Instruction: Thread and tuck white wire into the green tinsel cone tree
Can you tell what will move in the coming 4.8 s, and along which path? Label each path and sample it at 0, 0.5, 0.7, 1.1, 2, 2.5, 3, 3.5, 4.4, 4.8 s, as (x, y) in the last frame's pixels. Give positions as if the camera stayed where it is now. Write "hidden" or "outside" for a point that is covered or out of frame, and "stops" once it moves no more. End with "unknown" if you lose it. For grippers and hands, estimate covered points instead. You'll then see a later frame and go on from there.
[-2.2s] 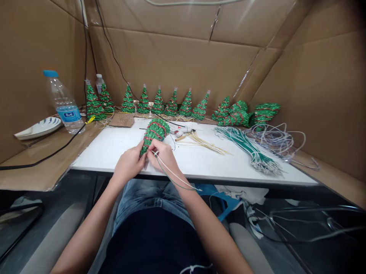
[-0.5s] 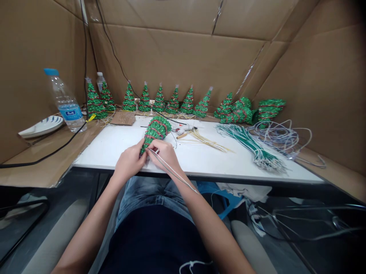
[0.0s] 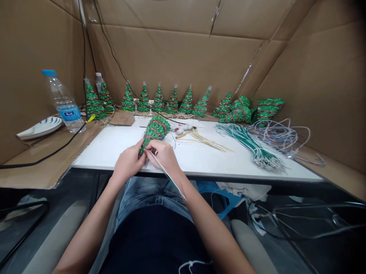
white wire: (166, 173) (164, 175) (169, 166) stops

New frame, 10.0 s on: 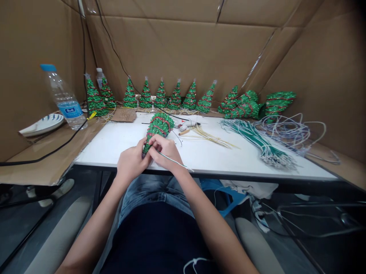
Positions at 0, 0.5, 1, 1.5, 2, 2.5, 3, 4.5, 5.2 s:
white wire: (174, 161) (171, 159) (171, 158) (169, 158) stops

